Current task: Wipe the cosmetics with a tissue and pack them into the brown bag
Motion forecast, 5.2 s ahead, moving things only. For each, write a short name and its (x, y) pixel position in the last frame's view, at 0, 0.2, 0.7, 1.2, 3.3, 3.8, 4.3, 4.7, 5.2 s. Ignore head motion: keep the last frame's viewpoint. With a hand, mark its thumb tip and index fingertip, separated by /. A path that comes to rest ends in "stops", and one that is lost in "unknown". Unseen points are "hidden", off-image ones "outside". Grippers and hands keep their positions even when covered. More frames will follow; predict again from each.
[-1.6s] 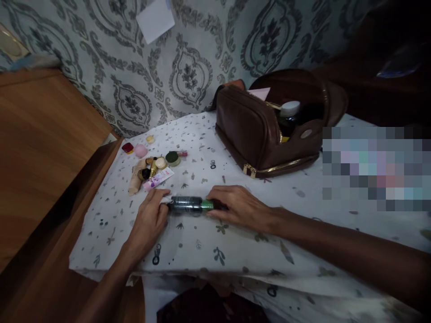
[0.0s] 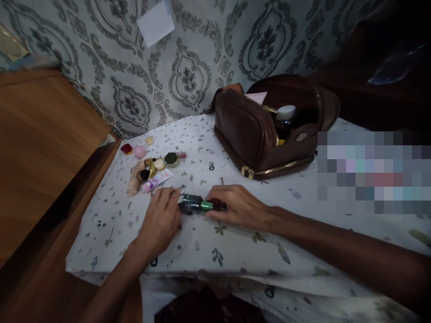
dark bottle with green cap: (191, 204) (187, 202) (188, 208) (190, 213) (160, 206) (177, 209) (191, 214) (226, 210) outside
white tissue: (180, 199) (178, 200) (173, 204) (177, 206) hidden (131, 194) (165, 191) (210, 167) (236, 152)
left hand: (177, 205)/(184, 190) (195, 211)/(204, 194) (169, 209)/(177, 196) (176, 210)/(180, 212) unknown
right hand: (208, 212)/(210, 207) (206, 214)/(212, 209) (205, 215)/(208, 209) (205, 217)/(208, 211) (152, 221)/(164, 186) (160, 209)/(172, 207) (194, 233)/(197, 217) (226, 238)/(227, 214) outside

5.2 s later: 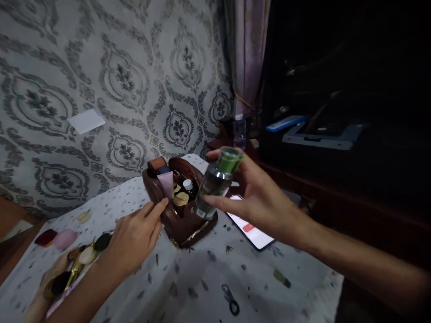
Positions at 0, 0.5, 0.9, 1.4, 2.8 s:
dark bottle with green cap: (217, 182) (171, 180) (174, 191) (176, 197) (177, 198)
white tissue: (131, 252) (156, 227) hidden hidden hidden
right hand: (201, 196)/(203, 163) (173, 189)/(166, 179) (171, 197)/(173, 194) (175, 200)/(171, 198) (193, 210)/(185, 202)

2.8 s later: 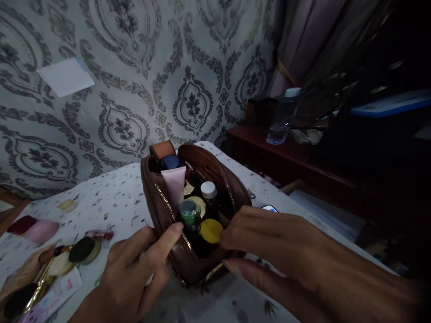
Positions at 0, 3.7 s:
right hand: (229, 266)/(210, 239) (174, 190)/(165, 182)

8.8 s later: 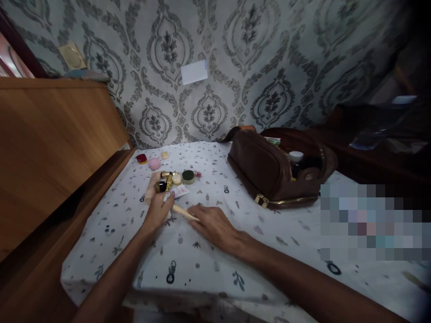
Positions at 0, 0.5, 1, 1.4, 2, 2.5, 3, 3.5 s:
white tissue: (167, 197) (168, 209) (167, 206) (164, 203) (165, 206) (169, 205) (186, 210) (187, 207)
slim beige tube with metallic cap: (182, 212) (188, 198) (189, 200) (188, 200) (188, 199) (188, 210) (190, 203) (189, 200)
left hand: (177, 192)/(170, 204) (178, 192)/(178, 192) (176, 189)/(174, 198) (175, 188)/(173, 193) (174, 189)/(173, 193) (171, 185)/(172, 188) (188, 189)/(187, 186) (196, 189)/(190, 189)
right hand: (191, 220)/(189, 219) (199, 203)/(196, 202) (198, 204)/(194, 204) (193, 205)/(190, 198) (195, 200)/(198, 205) (188, 207)/(196, 220) (189, 206)/(194, 219) (192, 214)/(192, 206)

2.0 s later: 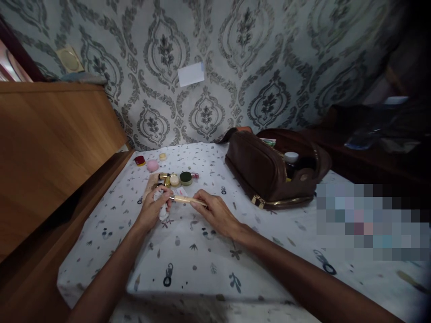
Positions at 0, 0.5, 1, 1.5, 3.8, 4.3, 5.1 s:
white tissue: (162, 207) (166, 207) (182, 211) (183, 208) (186, 203) (165, 197) (182, 206)
slim beige tube with metallic cap: (185, 200) (184, 211) (186, 205) (186, 201) (178, 182) (176, 204) (176, 189)
left hand: (171, 191)/(170, 194) (168, 187)/(169, 190) (184, 190)/(184, 188) (193, 191)/(187, 191) (196, 194)/(193, 193) (164, 178)/(165, 180) (183, 187)/(183, 188)
right hand: (191, 201)/(195, 206) (184, 209)/(193, 221) (186, 207)/(190, 220) (189, 215)/(189, 207) (191, 207)/(190, 206) (183, 218)/(186, 220) (190, 204)/(188, 215)

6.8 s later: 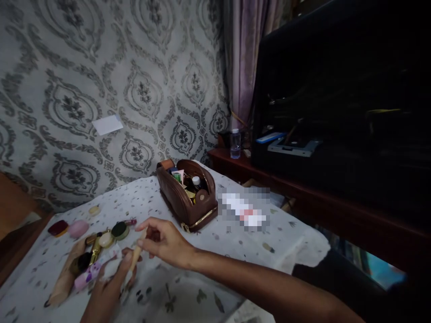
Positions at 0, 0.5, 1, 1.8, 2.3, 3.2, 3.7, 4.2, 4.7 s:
white tissue: (113, 267) (170, 197) (174, 199) (176, 197) (176, 199) (165, 241) (159, 250) (153, 259) (137, 263)
slim beige tube with metallic cap: (135, 257) (212, 184) (187, 144) (169, 163) hidden hidden hidden hidden hidden
left hand: (130, 253)/(130, 266) (173, 192)/(181, 186) (161, 200)/(180, 181) (167, 193)/(180, 178) (164, 195)/(180, 179) (163, 242)/(167, 224) unknown
right hand: (124, 245)/(130, 232) (221, 173)/(219, 175) (193, 139)/(192, 140) (171, 164)/(166, 163) (168, 166)/(167, 171) (167, 170)/(165, 171) (169, 169)/(166, 170) (169, 161)/(169, 165) (164, 174)/(164, 178)

